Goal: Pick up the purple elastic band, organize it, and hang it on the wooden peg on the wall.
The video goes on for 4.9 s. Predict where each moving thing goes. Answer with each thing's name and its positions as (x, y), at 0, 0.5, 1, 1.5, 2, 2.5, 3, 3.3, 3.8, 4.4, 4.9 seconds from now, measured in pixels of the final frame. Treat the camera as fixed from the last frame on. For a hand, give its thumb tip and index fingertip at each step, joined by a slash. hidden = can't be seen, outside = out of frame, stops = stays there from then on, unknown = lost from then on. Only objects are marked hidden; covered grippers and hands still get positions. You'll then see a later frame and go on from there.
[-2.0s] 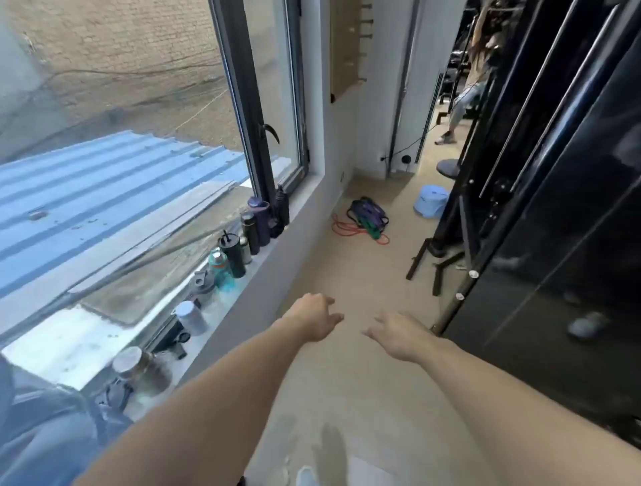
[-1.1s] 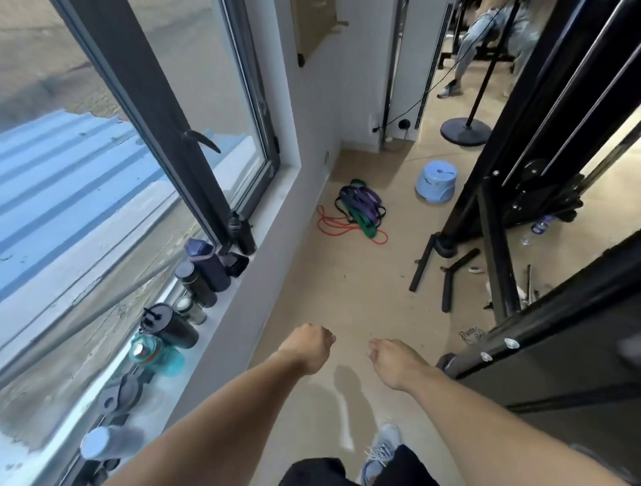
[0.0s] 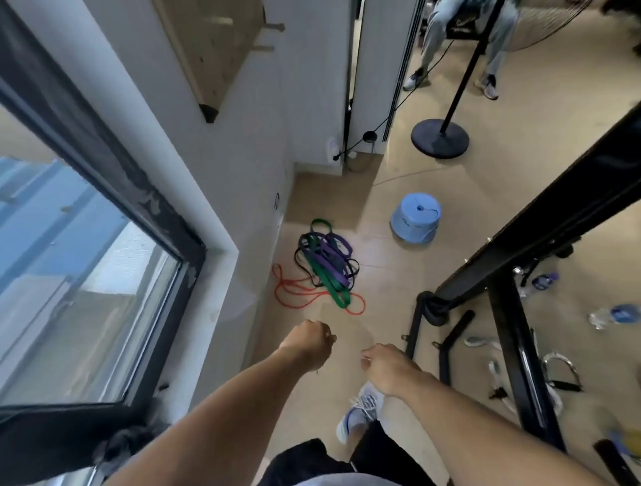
left hand: (333, 333)/(326, 342) (356, 221)/(353, 230) (354, 170)/(350, 178) (391, 133)/(386, 142) (389, 121)/(380, 126) (373, 83)/(374, 84) (347, 87)/(351, 92) (353, 92)/(358, 93) (369, 101)/(371, 106) (358, 158)/(353, 168) (338, 242)/(334, 251)
right hand: (366, 362)/(371, 377) (390, 248)/(393, 259) (382, 182)/(385, 189) (422, 137)/(424, 146) (423, 119)/(423, 127) (406, 77)/(405, 82) (368, 76)/(367, 84) (356, 82)/(354, 92) (370, 98)/(371, 106) (368, 151)/(363, 162) (345, 239)/(335, 245)

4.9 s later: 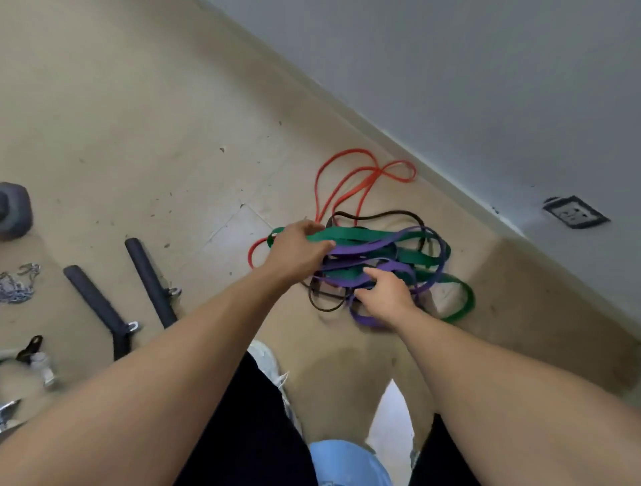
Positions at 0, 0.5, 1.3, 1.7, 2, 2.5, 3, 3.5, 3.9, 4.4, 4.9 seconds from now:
purple elastic band: (386, 259) (373, 263) (404, 325) (381, 284) (366, 295) (420, 293) (412, 287) (362, 305) (369, 314) (375, 326) (388, 294)
left hand: (335, 244)/(324, 229) (345, 216)/(338, 180) (417, 384)/(401, 231) (385, 275)/(380, 245) (369, 285)/(377, 249) (393, 332)/(396, 280) (408, 299)/(395, 275) (405, 313)/(405, 276) (377, 311)/(378, 263) (427, 326)/(425, 280) (311, 228)/(299, 201)
right hand: (354, 291)/(362, 268) (333, 271)/(333, 250) (475, 301)/(436, 311) (439, 255)/(429, 250) (384, 304)/(401, 272) (494, 303)/(494, 269) (477, 296)/(486, 264) (385, 326)/(390, 256) (390, 324)/(398, 265) (353, 324)/(360, 291) (382, 280)/(382, 271)

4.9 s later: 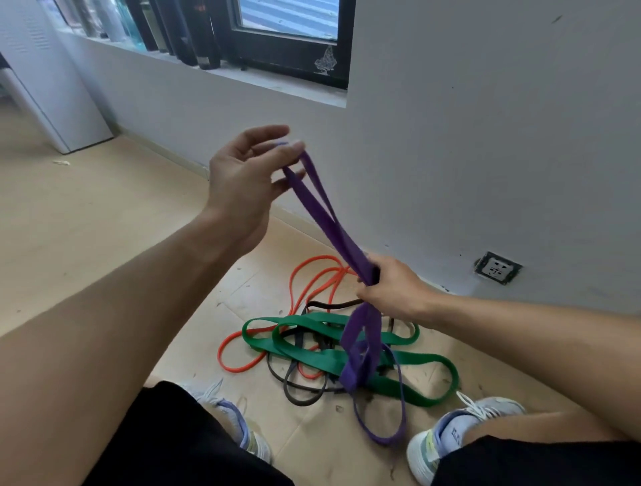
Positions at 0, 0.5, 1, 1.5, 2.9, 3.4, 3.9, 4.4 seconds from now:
purple elastic band: (361, 281) (366, 304) (341, 294) (354, 254) (335, 231) (339, 260) (338, 258) (336, 226)
left hand: (300, 154)/(293, 139) (350, 240)/(331, 181) (361, 269)/(348, 242) (330, 205)/(316, 192) (351, 232)/(330, 231) (345, 217)/(326, 206) (346, 196)/(330, 185) (336, 223)/(315, 215)
right hand: (355, 288)/(353, 277) (335, 259)/(359, 223) (336, 274)/(351, 194) (370, 261)/(366, 252) (379, 293)/(380, 249) (376, 284)/(379, 249) (333, 293)/(337, 266) (372, 255)/(377, 242)

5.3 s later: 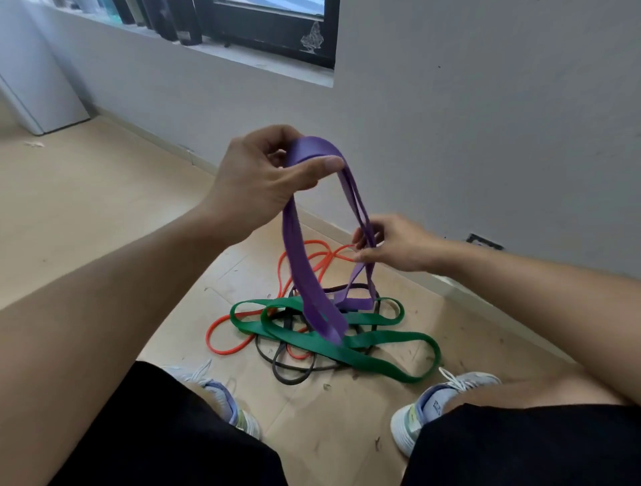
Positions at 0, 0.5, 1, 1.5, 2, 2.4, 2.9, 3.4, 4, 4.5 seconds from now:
purple elastic band: (320, 220) (321, 200) (334, 268) (325, 236) (354, 280) (324, 289) (328, 265) (343, 262) (331, 261) (331, 259)
left hand: (340, 163)/(318, 156) (327, 190)/(306, 176) (369, 180)/(337, 173) (262, 108)/(259, 127) (297, 249)/(287, 200) (341, 280)/(328, 254) (316, 247)/(316, 232) (337, 239)/(329, 221) (332, 248)/(321, 236) (334, 247)/(326, 235)
right hand: (352, 255)/(352, 244) (359, 210)/(362, 190) (303, 289)/(305, 273) (337, 279)/(339, 268) (343, 271)/(344, 248) (336, 276)/(332, 240) (349, 269)/(344, 243) (351, 277)/(342, 249) (356, 267)/(349, 244) (363, 242)/(350, 221)

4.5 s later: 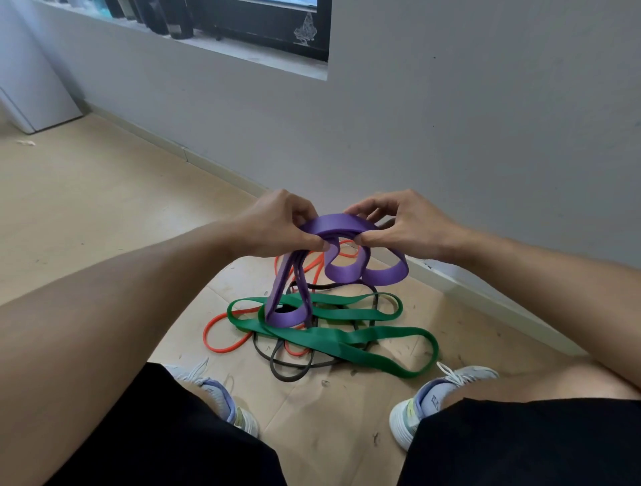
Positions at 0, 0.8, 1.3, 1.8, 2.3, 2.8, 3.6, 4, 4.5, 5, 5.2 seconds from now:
purple elastic band: (325, 256) (338, 270) (344, 255) (342, 263) (373, 245) (418, 224) (443, 251) (505, 265) outside outside outside
left hand: (329, 243)/(320, 231) (345, 255)/(336, 248) (343, 240)/(334, 230) (343, 242)/(336, 236) (360, 247)/(350, 223) (395, 211)/(384, 190) (450, 225)/(437, 212) (511, 230)/(508, 209) outside outside outside
right hand: (358, 237)/(345, 216) (347, 258)/(351, 225) (351, 249)/(354, 222) (351, 243)/(355, 219) (377, 209)/(392, 187) (443, 233)/(454, 208) (460, 232)/(469, 214) (533, 229)/(552, 213) outside outside unknown

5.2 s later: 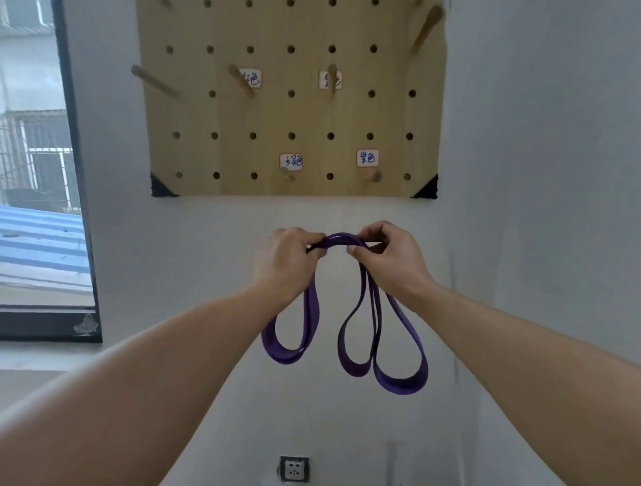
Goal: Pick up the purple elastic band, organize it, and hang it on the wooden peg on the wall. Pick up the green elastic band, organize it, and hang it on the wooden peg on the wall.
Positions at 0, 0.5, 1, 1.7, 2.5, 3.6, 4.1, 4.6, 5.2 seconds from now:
purple elastic band: (346, 301) (373, 246) (376, 237) (373, 234) (370, 220) stops
left hand: (323, 245)/(326, 234) (352, 177)/(360, 171) (359, 180)/(365, 177) (347, 171)/(348, 184) (320, 256)/(317, 214) outside outside outside outside
right hand: (350, 244)/(358, 237) (380, 168)/(383, 162) (381, 168)/(381, 166) (379, 167)/(381, 174) (361, 240)/(356, 223) outside outside outside (191, 469)/(194, 460)

